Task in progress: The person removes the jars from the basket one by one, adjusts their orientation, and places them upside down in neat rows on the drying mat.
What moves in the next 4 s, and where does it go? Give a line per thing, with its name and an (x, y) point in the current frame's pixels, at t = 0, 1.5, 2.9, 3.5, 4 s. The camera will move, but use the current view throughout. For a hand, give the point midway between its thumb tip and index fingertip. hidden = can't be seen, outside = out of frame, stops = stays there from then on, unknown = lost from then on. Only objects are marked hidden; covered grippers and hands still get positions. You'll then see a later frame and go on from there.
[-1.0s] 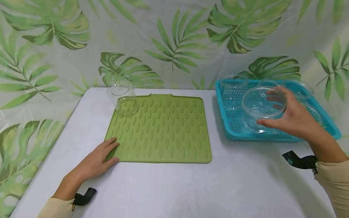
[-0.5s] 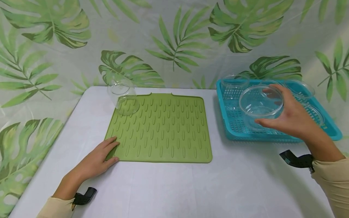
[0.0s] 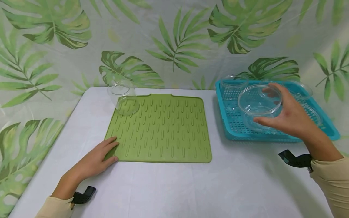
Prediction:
clear plastic jar: (258, 108) (239, 105) (187, 114) (187, 118) (185, 120)
left hand: (122, 149) (163, 114) (186, 109) (186, 115) (185, 118)
right hand: (261, 103) (239, 102) (187, 115) (183, 118) (184, 121)

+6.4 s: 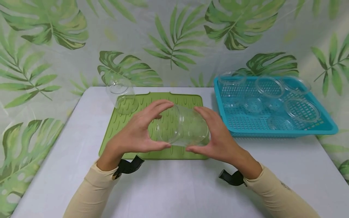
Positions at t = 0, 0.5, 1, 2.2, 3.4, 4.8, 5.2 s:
clear plastic jar: (183, 126) (187, 124) (192, 120) (191, 114) (198, 115) (207, 103) (196, 102)
left hand: (174, 125) (171, 120) (172, 115) (175, 117) (137, 139) (120, 144) (121, 145)
right hand: (191, 129) (200, 122) (210, 117) (213, 110) (215, 111) (215, 96) (205, 95)

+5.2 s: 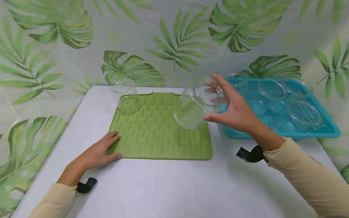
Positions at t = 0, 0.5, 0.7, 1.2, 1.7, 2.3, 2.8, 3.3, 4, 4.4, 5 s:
clear plastic jar: (200, 103) (192, 96) (188, 94) (173, 94) (164, 97) (157, 100) (154, 98) (153, 97) stops
right hand: (208, 96) (196, 88) (192, 86) (177, 86) (169, 90) (161, 93) (159, 91) (158, 89) (154, 89) (154, 89) (157, 88)

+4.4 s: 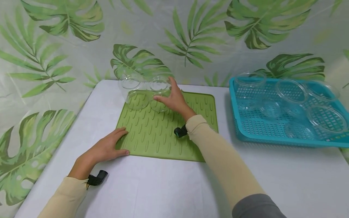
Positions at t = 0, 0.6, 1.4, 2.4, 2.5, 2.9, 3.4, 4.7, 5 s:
clear plastic jar: (249, 91) (249, 91) (249, 91) (249, 91) (249, 91) (250, 90) (249, 90) (251, 84) (253, 85)
right hand: (163, 86) (166, 85) (205, 64) (253, 72) (253, 74) (251, 77) (251, 78) (257, 73) (259, 74)

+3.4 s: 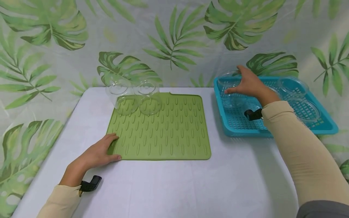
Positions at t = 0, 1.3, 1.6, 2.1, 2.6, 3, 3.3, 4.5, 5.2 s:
clear plastic jar: (231, 89) (232, 83) (234, 84) (234, 83) (238, 83) (239, 83) (243, 86) (228, 95) (208, 104)
right hand: (232, 78) (237, 73) (238, 73) (239, 73) (243, 74) (245, 73) (249, 76) (231, 88) (206, 103)

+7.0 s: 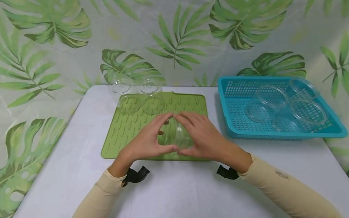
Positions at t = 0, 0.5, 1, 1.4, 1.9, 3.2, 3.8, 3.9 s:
clear plastic jar: (183, 133) (183, 131) (185, 129) (184, 121) (182, 118) (196, 92) (190, 95) (189, 96)
left hand: (178, 129) (169, 128) (168, 125) (166, 114) (165, 111) (128, 142) (132, 144) (132, 144)
right hand: (178, 134) (195, 126) (197, 123) (204, 116) (203, 113) (206, 86) (196, 85) (194, 86)

